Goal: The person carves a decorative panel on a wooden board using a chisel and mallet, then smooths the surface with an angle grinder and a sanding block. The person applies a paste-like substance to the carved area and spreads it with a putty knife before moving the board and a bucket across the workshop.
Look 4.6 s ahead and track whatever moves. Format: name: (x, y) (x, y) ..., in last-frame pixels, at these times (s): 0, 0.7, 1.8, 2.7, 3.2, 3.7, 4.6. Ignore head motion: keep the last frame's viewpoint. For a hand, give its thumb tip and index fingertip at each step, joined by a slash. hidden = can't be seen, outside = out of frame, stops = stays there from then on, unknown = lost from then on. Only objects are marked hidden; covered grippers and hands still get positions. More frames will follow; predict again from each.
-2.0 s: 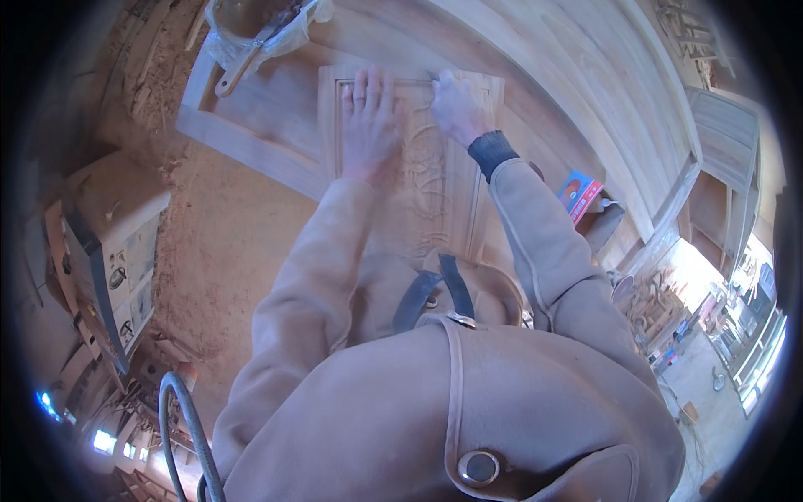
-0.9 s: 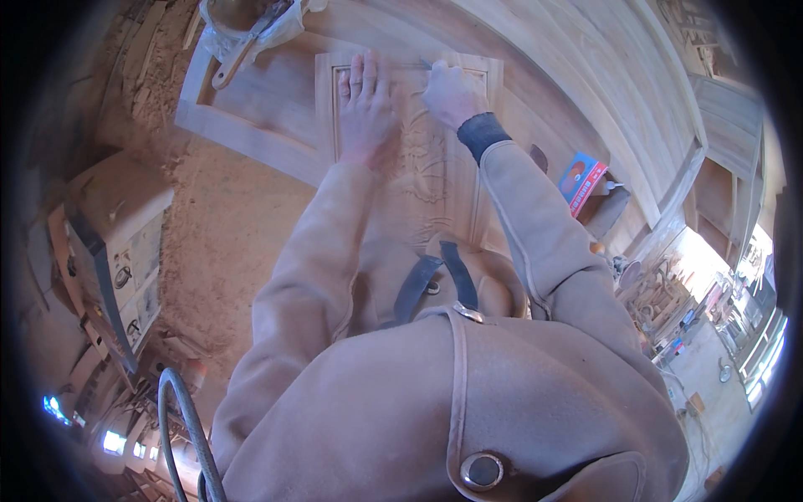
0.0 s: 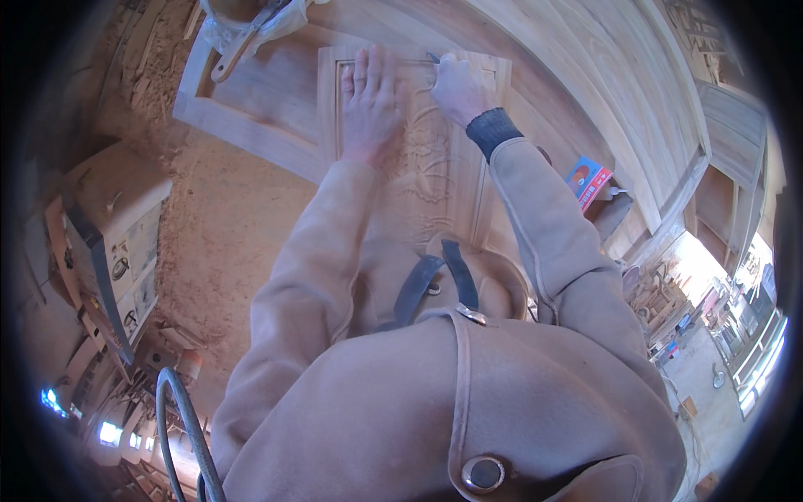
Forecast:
dark flat metal scraper blade: (434, 59) (439, 60) (437, 65) (435, 56) (436, 63) (435, 58) (486, 149)
right hand: (434, 67)/(444, 71) (435, 71)/(446, 78) (435, 72)/(444, 78) (427, 68)/(441, 71) (432, 73)/(444, 77) (430, 67)/(441, 76) (479, 153)/(489, 153)

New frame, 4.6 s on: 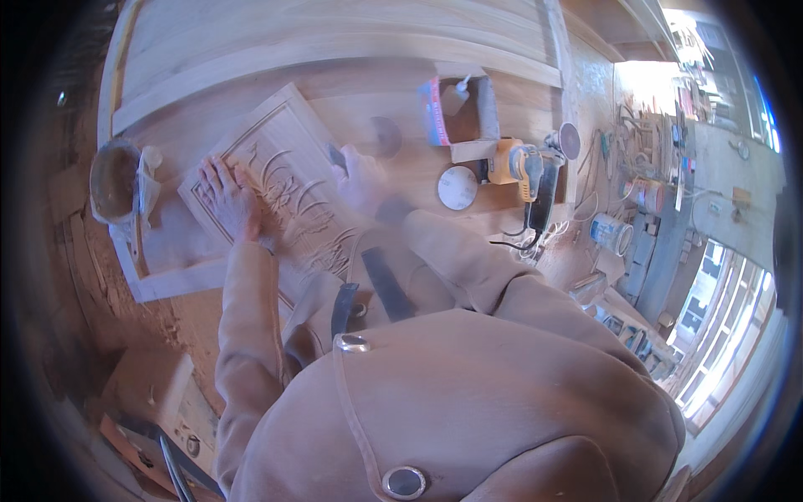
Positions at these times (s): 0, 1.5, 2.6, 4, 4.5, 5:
left hand: (237, 169)/(214, 156) (237, 122)/(233, 124) (239, 120)/(233, 124) (239, 124)/(236, 126) stops
right hand: (335, 167)/(345, 159) (302, 150)/(313, 117) stops

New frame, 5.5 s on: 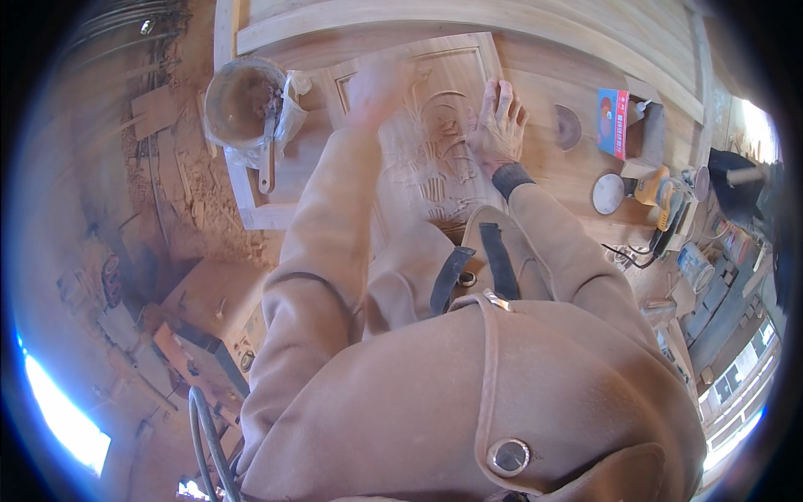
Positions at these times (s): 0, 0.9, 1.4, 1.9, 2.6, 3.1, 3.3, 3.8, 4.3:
dark flat metal scraper blade: hidden (381, 132) (380, 134) (318, 168) (328, 170) stops
left hand: (406, 65)/(393, 72) (388, 132)/(381, 140) (392, 136)/(381, 141) (328, 160)/(325, 166) (382, 125)/(362, 107) (428, 78)/(405, 53) (429, 78)/(408, 54) (430, 78)/(408, 52) (438, 77)/(416, 48)
right hand: (469, 111)/(493, 80) (443, 80)/(450, 46) (628, 137)/(630, 139) (626, 126)/(628, 125) (638, 115)/(639, 116) (429, 47)/(431, 53) (422, 46)/(429, 50) (416, 44)/(431, 51) (563, 87)/(564, 103)

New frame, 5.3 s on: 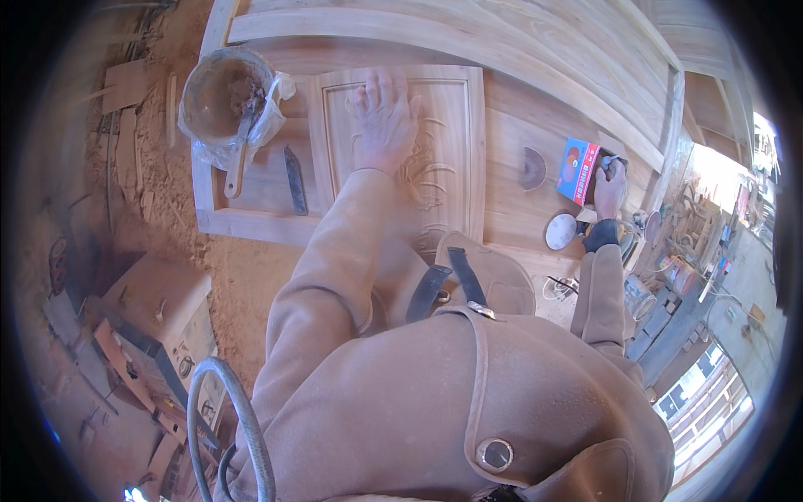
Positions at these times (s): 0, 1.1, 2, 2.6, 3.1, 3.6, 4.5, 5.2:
small white glue bottle: (610, 163) (593, 140) (430, 106) (428, 102) (428, 102) (428, 98) (453, 101) (603, 165)
left hand: (416, 100)/(398, 70) (422, 100)/(405, 71) (413, 101)/(398, 73) (412, 102)/(387, 74) (408, 104)/(386, 73) (410, 101)/(388, 74) (408, 103)/(389, 75) (350, 152)/(335, 122)
right hand: (599, 168)/(607, 159) (595, 145)/(605, 133) (431, 99)/(431, 92) (428, 85)/(431, 91) (427, 88)/(432, 95) (426, 82)/(432, 92) (452, 92)/(451, 90) (583, 164)/(592, 161)

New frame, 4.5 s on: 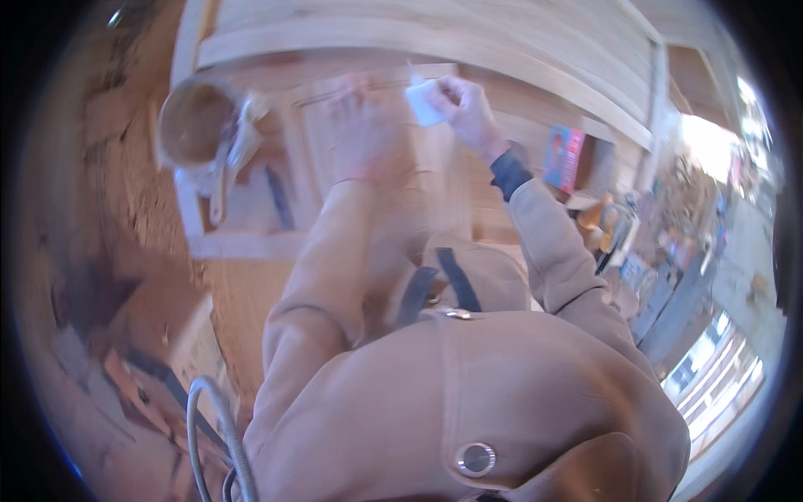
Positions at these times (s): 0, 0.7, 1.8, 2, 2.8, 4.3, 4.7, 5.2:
small white glue bottle: (425, 103) (591, 152) stops
angle grinder with sanding disc: (632, 215) (632, 215) (628, 263) (633, 285) (474, 115) (428, 123) (421, 122) (419, 120)
left hand: (382, 107)/(360, 82) (330, 163)/(312, 134) (301, 196)/(282, 172) (442, 193)/(434, 164) (508, 195)/(469, 169) (478, 189)/(459, 165) (471, 187)/(457, 167) (468, 184)/(456, 167)
right hand: (424, 93)/(424, 91) (569, 150)/(577, 146) (611, 263)/(620, 267) (628, 271)/(621, 261) (459, 102)/(469, 98) (415, 139)/(439, 112) (408, 140)/(430, 111) (405, 138)/(429, 108)

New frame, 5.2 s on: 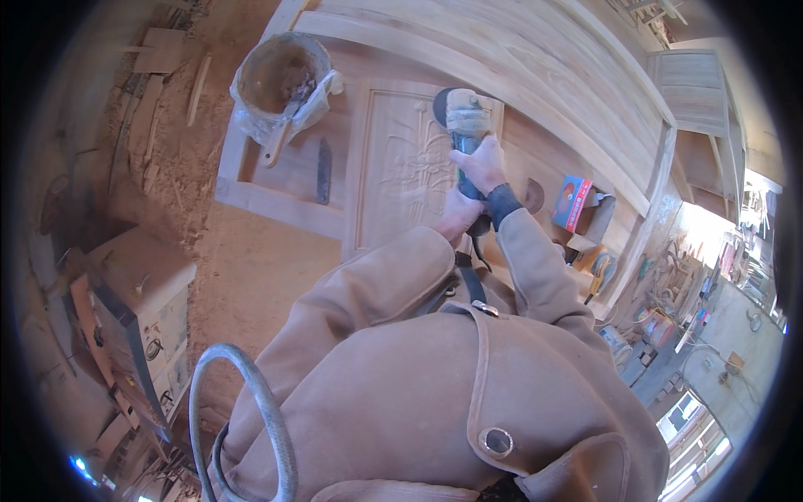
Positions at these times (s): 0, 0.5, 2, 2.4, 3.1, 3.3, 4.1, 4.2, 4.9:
angle grinder with sanding disc: (468, 138) (459, 134) (621, 239) (636, 307) (624, 266) (616, 254) stops
left hand: (492, 204)/(483, 190) (489, 200)/(482, 190) (560, 286)/(555, 258) (541, 288)/(540, 260) (341, 241)/(339, 251) (339, 236)/(342, 248) (338, 235)/(346, 246) (340, 235)/(348, 245) (348, 232)/(351, 245)
right hand: (450, 152)/(473, 135) (446, 148)/(469, 133) (589, 230)/(593, 223) (618, 298)/(613, 293) (614, 265)/(610, 264) (611, 258)/(605, 257) (610, 268)/(614, 267) (620, 277)/(628, 278) (479, 224)/(483, 222)

